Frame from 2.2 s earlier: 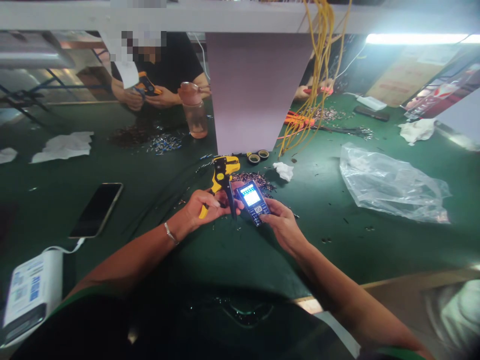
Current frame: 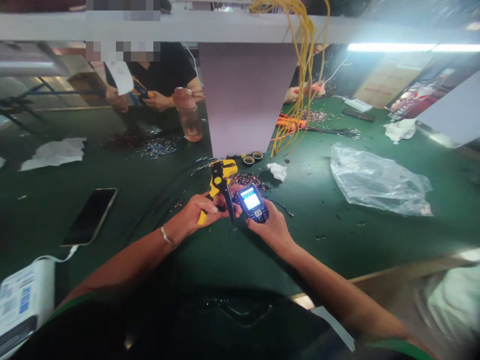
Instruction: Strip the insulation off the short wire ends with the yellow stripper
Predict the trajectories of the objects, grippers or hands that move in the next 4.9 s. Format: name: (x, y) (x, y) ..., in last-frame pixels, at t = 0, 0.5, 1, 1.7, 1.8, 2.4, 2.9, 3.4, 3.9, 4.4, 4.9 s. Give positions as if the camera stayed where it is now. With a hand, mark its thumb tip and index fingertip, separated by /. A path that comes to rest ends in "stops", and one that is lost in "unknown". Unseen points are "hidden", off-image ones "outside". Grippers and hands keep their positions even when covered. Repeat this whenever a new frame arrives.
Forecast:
black keypad phone: (253, 204) (332, 186) (367, 190) (372, 196) (372, 195) (371, 197) (368, 202) stops
short black wire: (286, 209) (286, 209) (286, 209) (286, 209) (286, 209) (286, 209) (286, 209) (286, 209) (282, 207) (249, 206) (248, 198)
left hand: (212, 212)/(240, 187) (214, 208)/(236, 182) (214, 205)/(235, 180) (216, 204)/(233, 177) (216, 203)/(234, 177) (216, 206)/(235, 181) (216, 210)/(238, 184) (217, 211)/(240, 182) (219, 212)/(239, 183) (218, 218)/(241, 192) (219, 221)/(244, 194)
right hand: (248, 218)/(255, 201) (308, 198)/(317, 188) (351, 200)/(361, 196) (358, 204)/(367, 202) (359, 204)/(368, 203) (346, 202)/(357, 191) (315, 215)/(310, 209) (298, 211)/(292, 212) (292, 214)/(290, 216) (256, 207)/(260, 206) (254, 199)/(255, 193)

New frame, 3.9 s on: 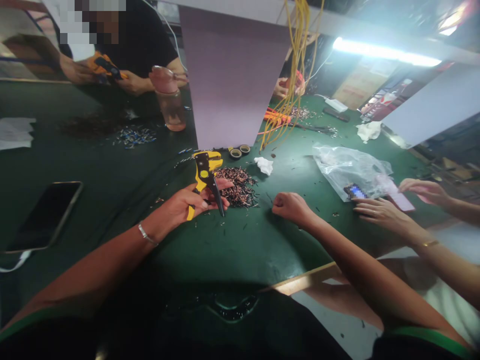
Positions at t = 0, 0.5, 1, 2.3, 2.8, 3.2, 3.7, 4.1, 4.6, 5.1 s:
yellow and black wire stripper: (205, 175) (208, 179) (211, 183) (213, 185) (214, 186) (215, 187) (214, 188) (214, 187) (214, 189) (212, 191)
short black wire: (270, 201) (241, 200) (240, 192) (239, 193) (242, 194) (245, 191) (242, 193) (242, 196) (243, 194) (247, 191)
left hand: (206, 207)/(228, 177) (206, 213)/(229, 186) (206, 217)/(232, 188) (205, 219)/(234, 193) (203, 219)/(233, 194) (204, 221)/(233, 196) (204, 221)/(232, 197) (203, 221)/(232, 197) (202, 221)/(232, 199) (198, 224)/(231, 206)
right hand: (278, 208)/(276, 209) (245, 201)/(249, 200) (243, 193)/(244, 187) (242, 197)/(246, 197) (244, 197)/(248, 196) (248, 192)/(251, 193) (248, 195)/(250, 194) (246, 200)/(249, 198) (248, 197)/(251, 196) (252, 192)/(255, 192)

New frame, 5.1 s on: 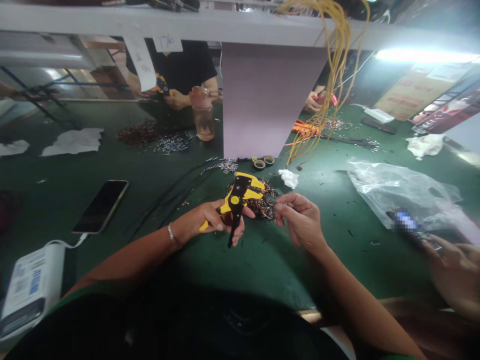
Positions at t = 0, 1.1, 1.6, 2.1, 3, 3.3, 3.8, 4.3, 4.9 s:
short black wire: (271, 205) (257, 209) (255, 213) (257, 216) (261, 210) (259, 212) (253, 217) (257, 210) (272, 205)
left hand: (219, 230)/(252, 217) (220, 229)/(252, 217) (220, 230)/(251, 219) (220, 228)/(249, 215) (222, 228)/(250, 213) (223, 225)/(250, 209) (222, 223)/(245, 210) (219, 226)/(244, 211) (224, 231)/(249, 217)
right hand: (275, 206)/(278, 205) (261, 214)/(261, 210) (258, 218)/(260, 216) (260, 220)/(263, 219) (264, 214)/(266, 214) (262, 215)/(264, 217) (256, 219)/(256, 221) (263, 214)/(262, 216) (276, 209)/(276, 209)

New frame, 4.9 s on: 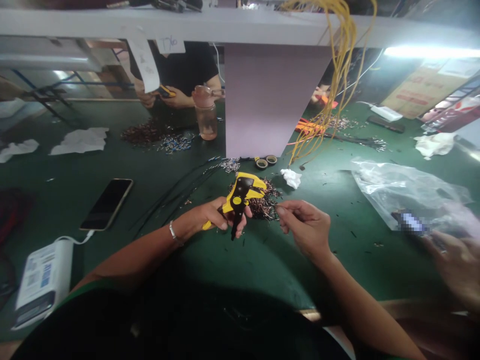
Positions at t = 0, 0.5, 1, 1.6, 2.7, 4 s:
left hand: (225, 230)/(250, 217) (225, 235)/(248, 227) (227, 236)/(245, 230) (227, 237)/(244, 228) (232, 236)/(241, 230) (239, 230)/(239, 224)

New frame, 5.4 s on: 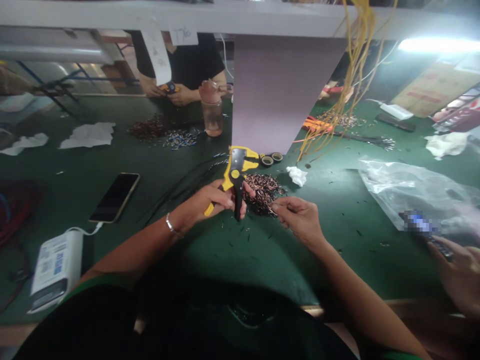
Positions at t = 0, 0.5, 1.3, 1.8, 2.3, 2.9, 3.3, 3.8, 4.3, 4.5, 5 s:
yellow and black wire stripper: (235, 175) (234, 199) (234, 207) stops
short black wire: (269, 204) (269, 202) (266, 206) (263, 206) (257, 212) (254, 213) (260, 211) (266, 206) stops
left hand: (228, 207)/(246, 191) (220, 233)/(251, 209) (220, 240)/(252, 219) (221, 237)/(252, 216) (220, 238)/(248, 222) (219, 239)/(247, 222) (219, 237)/(245, 220) (221, 241)/(246, 224) stops
right hand: (271, 205)/(271, 206) (275, 204)/(273, 204) (272, 208)/(270, 209) (271, 211)/(267, 211) (263, 215)/(258, 215) (260, 218)/(256, 217) (265, 216)/(262, 217) (272, 210)/(270, 210) stops

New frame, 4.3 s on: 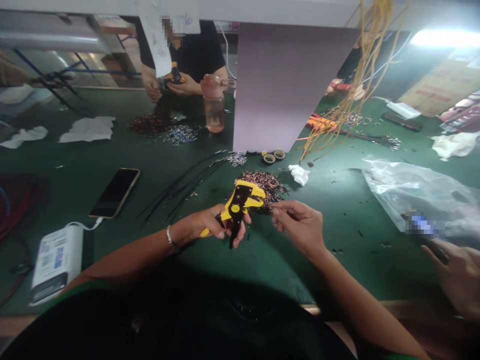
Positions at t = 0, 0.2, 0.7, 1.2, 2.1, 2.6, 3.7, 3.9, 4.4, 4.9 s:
short black wire: (268, 206) (266, 206) (268, 205) (260, 209) (250, 211) (252, 211) (251, 211) (252, 211) (253, 209) (253, 207)
left hand: (224, 240)/(249, 224) (223, 240)/(249, 224) (222, 238)/(248, 222) (225, 235)/(248, 217) (225, 238)/(239, 228) (225, 238)/(239, 226) (224, 236)/(243, 226) (225, 238)/(241, 227) (224, 238)/(243, 226) (220, 233)/(245, 220)
right hand: (273, 210)/(271, 209) (272, 211)/(271, 209) (275, 209)/(272, 209) (268, 212)/(262, 216) (253, 212)/(250, 216) (256, 215)/(250, 216) (257, 214)/(251, 215) (256, 214)/(251, 215) (258, 215)/(251, 213) (261, 213)/(252, 210)

